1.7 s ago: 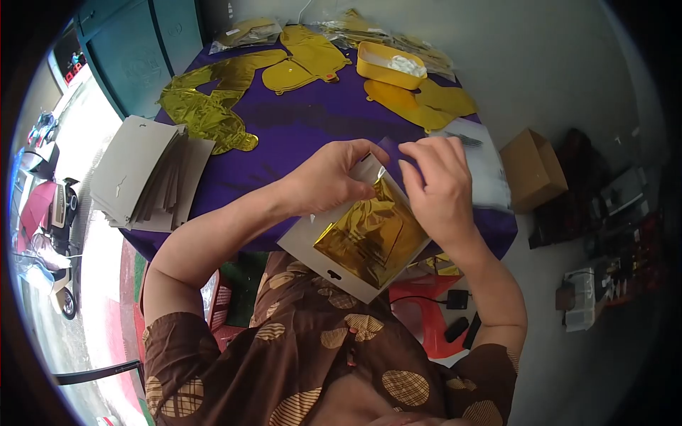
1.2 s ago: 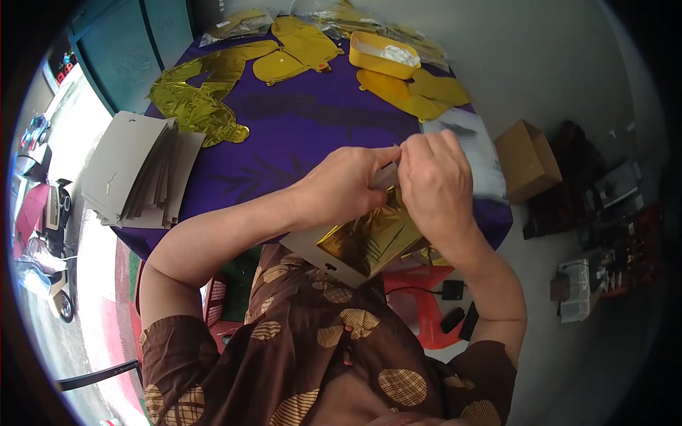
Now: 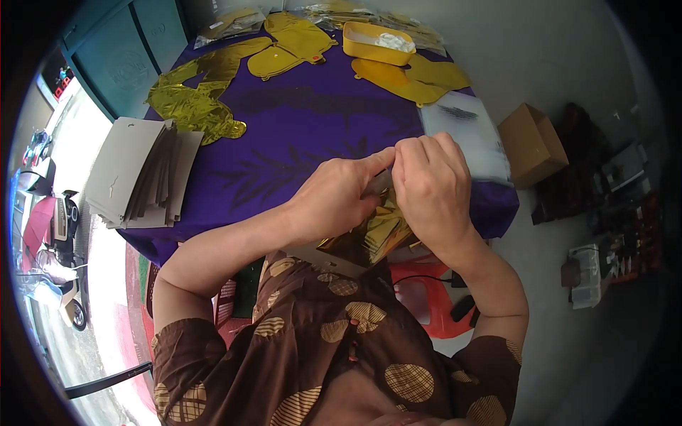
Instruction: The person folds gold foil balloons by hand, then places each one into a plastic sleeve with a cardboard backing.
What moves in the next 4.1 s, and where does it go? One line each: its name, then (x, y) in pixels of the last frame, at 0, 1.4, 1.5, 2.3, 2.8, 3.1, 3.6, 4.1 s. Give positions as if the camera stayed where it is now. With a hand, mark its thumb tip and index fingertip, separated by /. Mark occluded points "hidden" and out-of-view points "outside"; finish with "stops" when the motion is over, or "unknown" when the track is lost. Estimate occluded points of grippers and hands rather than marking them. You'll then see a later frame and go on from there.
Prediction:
gold balloon in plastic sleeve with cardboard backing: (368, 234) (331, 230) (330, 227) (353, 239) (350, 234) (344, 232) (559, 153) (524, 218)
left hand: (373, 201)/(394, 150) (303, 192)/(304, 176) (296, 186)/(297, 171) (353, 192)/(353, 175) (319, 152)/(331, 167) (313, 151)/(327, 166) (321, 130)/(326, 131) (284, 153)/(291, 151)
right hand: (402, 160)/(408, 162) (414, 229)/(392, 221) (414, 246)/(397, 238) (339, 167)/(369, 176) (362, 205)/(381, 202) (413, 232)/(409, 235) (563, 200)/(556, 197) (527, 228)/(519, 228)

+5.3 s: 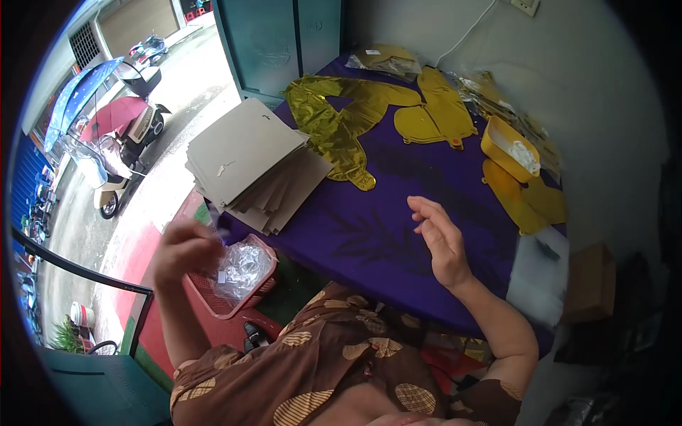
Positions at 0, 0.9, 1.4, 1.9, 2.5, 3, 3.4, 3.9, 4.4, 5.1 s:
clear plastic bag labelled A: (386, 60) (386, 60) (390, 59) (409, 40) (440, 193) (442, 204) (447, 206) (454, 202) (460, 203) (450, 205)
gold foil letter A balloon: (388, 58) (388, 58) (393, 58) (408, 40) (431, 202) (436, 212) (442, 214) (450, 210) (455, 213) (451, 202)
left hand: (207, 240)/(210, 245) (347, 44)/(340, 43) (374, 78)/(377, 71) outside (461, 125)/(455, 127) (474, 147)/(468, 151) (484, 157)/(475, 156) (440, 140)/(441, 141) (448, 138)/(446, 136) (410, 215)/(428, 208)
right hand: (426, 223)/(413, 205) (426, 230)/(415, 228) (424, 232)/(416, 228) (436, 223)/(434, 209) (489, 205)/(476, 191) (505, 175)/(497, 173) (511, 170)/(506, 170) (525, 172)/(518, 172) (536, 175)/(526, 174) (504, 241)/(504, 237)

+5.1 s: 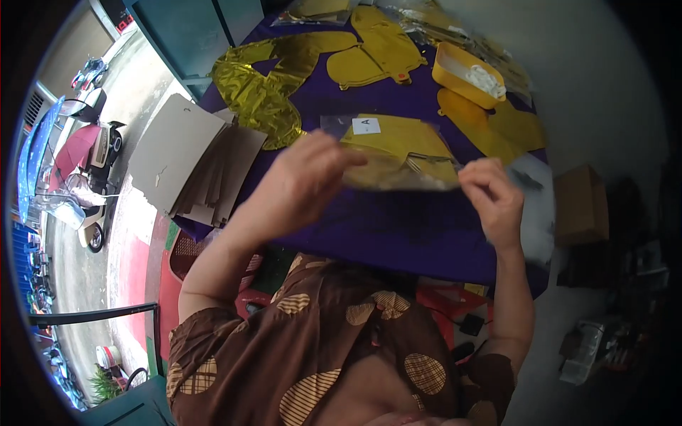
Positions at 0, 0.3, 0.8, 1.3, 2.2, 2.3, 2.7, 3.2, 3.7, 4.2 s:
clear plastic bag labelled A: (392, 152) (384, 174) (387, 177) (383, 176) (385, 172) (384, 169) (382, 179) (378, 182) (385, 191) (383, 187)
gold foil letter A balloon: (394, 147) (383, 162) (389, 165) (385, 165) (391, 161) (392, 146) (386, 153) (378, 179) (380, 181) (383, 185)
left hand: (338, 176)/(356, 165) (335, 224)/(345, 219) (337, 224)/(336, 221) (335, 227)/(337, 223) (377, 210)/(382, 200) (403, 199)/(415, 186) (417, 187)/(433, 177) (438, 182)/(450, 179) (439, 172)/(453, 159) (411, 181)/(428, 144)
right hand: (467, 183)/(466, 179) (453, 222)/(452, 219) (446, 235)/(453, 214) (447, 226)/(449, 214) (442, 223)/(449, 225) (441, 224)/(447, 225) (445, 203)/(451, 208) (423, 230)/(426, 229) (444, 247)/(454, 229) (364, 240)/(366, 234)

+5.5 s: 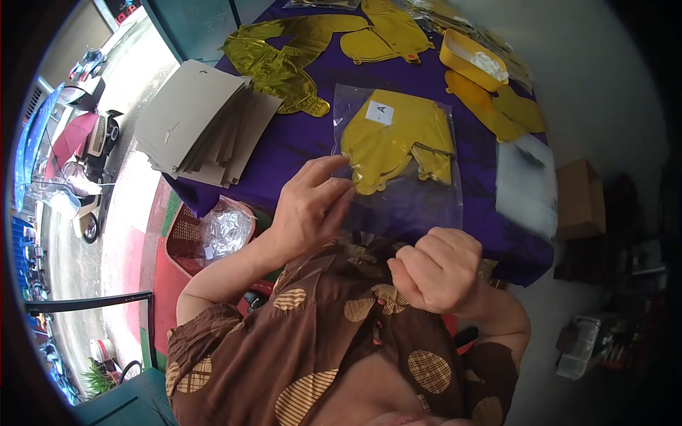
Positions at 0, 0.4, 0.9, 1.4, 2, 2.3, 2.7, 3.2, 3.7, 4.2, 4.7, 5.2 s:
clear plastic bag labelled A: (396, 158) (393, 153) (393, 155) (395, 164) (399, 184) (432, 218) (399, 192) (311, 204) (230, 227) (208, 244) stops
gold foil letter A balloon: (394, 138) (393, 138) (393, 140) (397, 144) (386, 180) (424, 212) (435, 178) (411, 114) (409, 124) (407, 121) (423, 105) (507, 118)
left hand: (348, 194)/(350, 185) (356, 190)/(358, 186) (371, 206)/(367, 208) (390, 235)/(385, 233) (327, 193)/(317, 131) (335, 219)/(348, 162) (298, 242)/(295, 182) (235, 237)/(250, 228) (187, 247)/(195, 239) (185, 251)/(185, 251) (112, 122)/(133, 102) unknown
right hand: (393, 258)/(412, 263) (384, 231)/(382, 200) (359, 201)/(367, 174) (370, 205)/(378, 161) (455, 190)/(436, 175) (503, 200)/(493, 170) (542, 158)/(516, 89) (530, 91)/(507, 67) (492, 97)/(486, 90) (491, 90)/(483, 83) (524, 11)/outside unknown

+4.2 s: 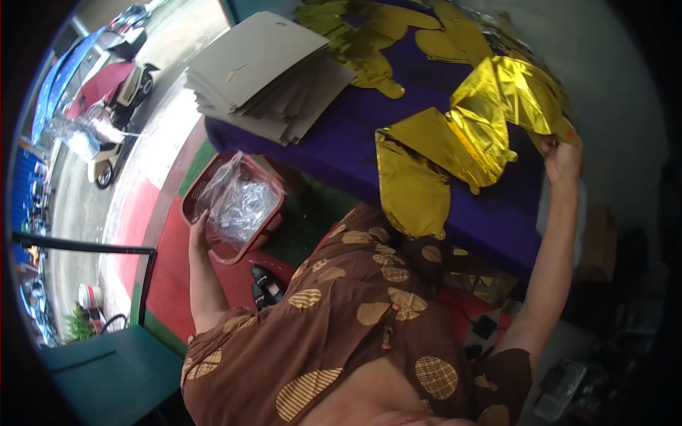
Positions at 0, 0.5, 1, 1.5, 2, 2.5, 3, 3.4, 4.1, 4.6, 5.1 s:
gold foil letter A balloon: (474, 128) (546, 115) (649, 162) (601, 126) (556, 104) (528, 105) (530, 111) (529, 118) (551, 82) (528, 23) (402, 13)
left hand: (204, 213)/(203, 214) (193, 17)/(222, 10) unknown
right hand: (556, 118)/(550, 109) (622, 66)/(606, 30) unknown

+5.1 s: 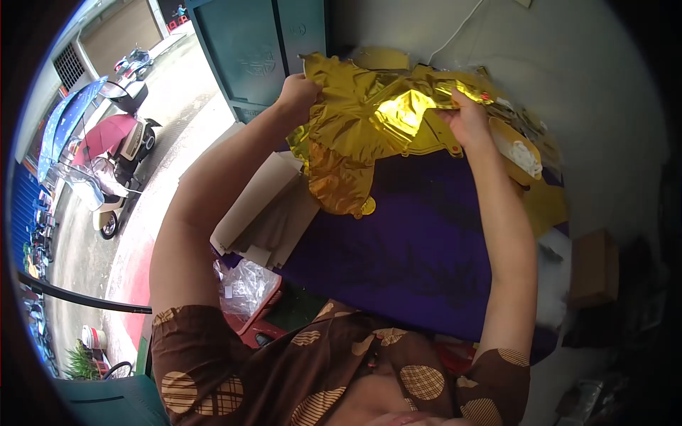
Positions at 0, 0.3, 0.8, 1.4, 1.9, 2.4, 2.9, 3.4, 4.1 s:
gold foil letter A balloon: (368, 117) (335, 116) (329, 135) (342, 133) (336, 122) stops
bag of gold foil balloons labelled L: (482, 87) (482, 87) (482, 87) (482, 87) (482, 87) (482, 87) (483, 95) (493, 69) (424, 188)
left hand: (322, 83)/(327, 81) (299, 83)/(303, 79) (285, 113)/(285, 111) (319, 94)/(320, 91) (451, 99)/(448, 99) (483, 98)/(488, 92) (480, 103)/(477, 97) (505, 32)/(498, 30) (418, 136)/(426, 119)
right hand: (452, 85)/(449, 81) (427, 68)/(426, 71) (457, 122)/(454, 119) (428, 197)/(425, 186) (409, 266)/(413, 241) (409, 270)/(416, 243) (413, 269)/(415, 245) (419, 262)/(423, 238) (489, 210)/(488, 179)

